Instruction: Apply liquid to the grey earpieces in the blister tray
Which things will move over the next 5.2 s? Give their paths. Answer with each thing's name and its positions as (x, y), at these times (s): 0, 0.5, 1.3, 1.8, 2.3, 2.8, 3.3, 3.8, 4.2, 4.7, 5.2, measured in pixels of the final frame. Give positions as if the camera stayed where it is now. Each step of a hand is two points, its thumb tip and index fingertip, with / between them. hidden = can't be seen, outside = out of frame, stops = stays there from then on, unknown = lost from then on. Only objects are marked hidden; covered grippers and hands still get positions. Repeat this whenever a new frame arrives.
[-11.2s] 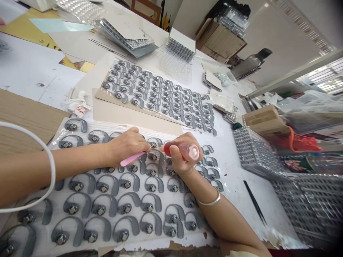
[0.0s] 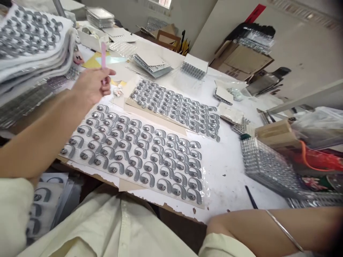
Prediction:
red squeeze bottle: hidden hidden (247, 123) (190, 121) (184, 125) (180, 126) (178, 128) stops
pink pointed stick tool: hidden outside (156, 116) (150, 138) (152, 145) (151, 148) (150, 151) stops

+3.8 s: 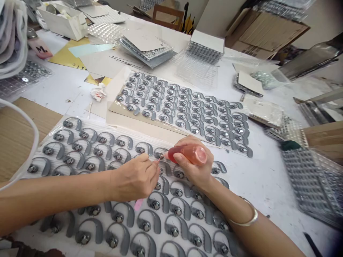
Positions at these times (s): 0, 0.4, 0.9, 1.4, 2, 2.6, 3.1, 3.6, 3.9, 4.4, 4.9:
red squeeze bottle: (188, 154) (188, 156) (189, 156) (189, 157) (190, 158) (196, 160) (194, 159) (192, 162) (192, 165) (192, 165) (193, 163)
pink pointed stick tool: (140, 201) (140, 201) (140, 201) (140, 200) (140, 201) (140, 200) (139, 200) (139, 200) (140, 194) (141, 183) (140, 178)
left hand: (158, 170)/(157, 170) (157, 171)/(158, 170) (158, 171)/(158, 170) (158, 171)/(160, 169) (157, 171)/(159, 169) (157, 170)/(160, 169) (157, 170)/(159, 168) (157, 170)/(158, 169) (157, 171)/(156, 171) (150, 171)/(155, 170) (150, 167)/(154, 169)
right hand: (173, 153)/(176, 151) (172, 155)/(177, 149) (173, 154)/(177, 152) (174, 155)/(177, 153) (173, 155)/(178, 153) (181, 157)/(185, 151) (178, 155)/(184, 151) (174, 159)/(182, 152) (174, 161)/(182, 156) (175, 162)/(181, 158) (177, 160)/(181, 160)

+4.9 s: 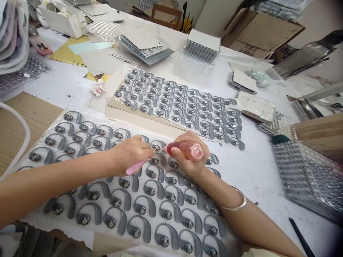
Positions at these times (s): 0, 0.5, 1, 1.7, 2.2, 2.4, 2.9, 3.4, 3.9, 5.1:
red squeeze bottle: (185, 150) (184, 151) (182, 153) (181, 154) (180, 154) (185, 150) (224, 121) (275, 116) (215, 154) (180, 169)
pink pointed stick tool: (137, 166) (136, 154) (135, 149) (135, 148) (135, 148) (135, 148) (135, 151) (137, 154) (133, 195) (133, 205)
left hand: (146, 157)/(150, 159) (147, 152)/(153, 155) (148, 151)/(153, 152) (147, 151)/(153, 151) (147, 151)/(153, 152) (147, 152)/(152, 151) (148, 155)/(151, 154) (151, 156)/(154, 155) (147, 177)/(157, 178) (148, 176)/(148, 180)
right hand: (171, 148)/(174, 148) (169, 149)/(172, 148) (168, 151)/(172, 147) (165, 153)/(172, 146) (164, 154)/(170, 148) (172, 150)/(176, 145) (252, 102)/(222, 113) (293, 100)/(259, 114) (208, 153)/(202, 143) (166, 166)/(171, 160)

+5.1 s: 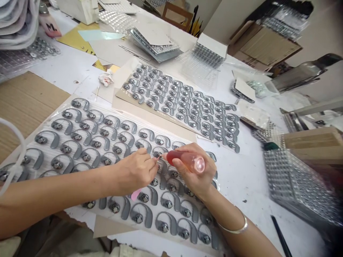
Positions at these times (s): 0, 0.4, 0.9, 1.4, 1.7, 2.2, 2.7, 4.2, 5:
red squeeze bottle: (186, 161) (186, 161) (188, 161) (187, 162) (188, 163) (191, 165) (189, 165) (176, 186) (178, 186)
pink pointed stick tool: (138, 191) (137, 191) (137, 190) (137, 190) (137, 189) (137, 186) (137, 186) (137, 180) (137, 176)
left hand: (153, 166)/(152, 170) (154, 166)/(152, 170) (154, 167)/(152, 170) (154, 167)/(153, 169) (153, 168)/(153, 170) (150, 169)/(156, 168) (149, 168)/(155, 168) (145, 168)/(154, 169) (143, 166)/(153, 168)
right hand: (173, 158)/(178, 152) (174, 158)/(179, 151) (175, 158)/(180, 151) (175, 158)/(180, 151) (175, 158)/(180, 152) (179, 161)/(185, 154) (176, 161)/(184, 154) (162, 183)/(168, 175) (166, 183)/(172, 172)

